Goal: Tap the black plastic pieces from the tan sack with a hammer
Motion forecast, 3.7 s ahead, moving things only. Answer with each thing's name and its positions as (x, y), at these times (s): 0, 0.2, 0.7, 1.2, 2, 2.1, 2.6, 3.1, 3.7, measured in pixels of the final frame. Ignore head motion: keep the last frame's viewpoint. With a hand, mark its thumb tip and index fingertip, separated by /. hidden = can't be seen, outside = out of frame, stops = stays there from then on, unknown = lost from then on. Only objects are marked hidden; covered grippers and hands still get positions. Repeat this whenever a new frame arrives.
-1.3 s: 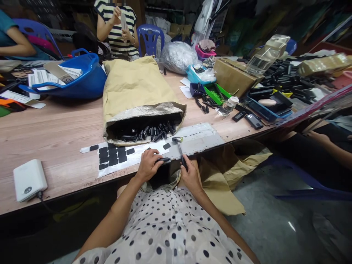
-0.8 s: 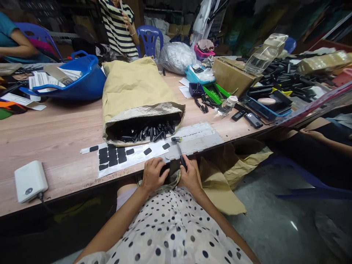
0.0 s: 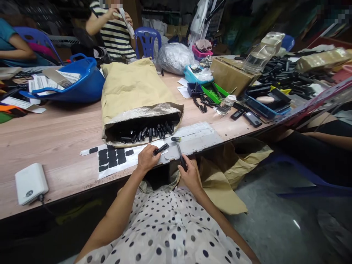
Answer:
small hammer with black grip: (180, 153) (180, 152) (173, 158) (170, 160) (181, 154) stops
black plastic piece: (161, 150) (160, 149) (159, 149) (159, 151) (160, 149) (160, 149) (164, 164) (164, 168) hidden
left hand: (158, 152)/(158, 150) (157, 153)/(158, 150) (158, 152)/(159, 150) (158, 153)/(159, 150) (157, 152)/(158, 151) (157, 151)/(158, 151) (162, 165)/(164, 163) (164, 165)/(163, 165) (153, 143)/(152, 142)
right hand: (179, 165)/(180, 154) (180, 164)/(180, 154) (176, 169)/(173, 159) (173, 171)/(170, 160) (182, 167)/(182, 154) stops

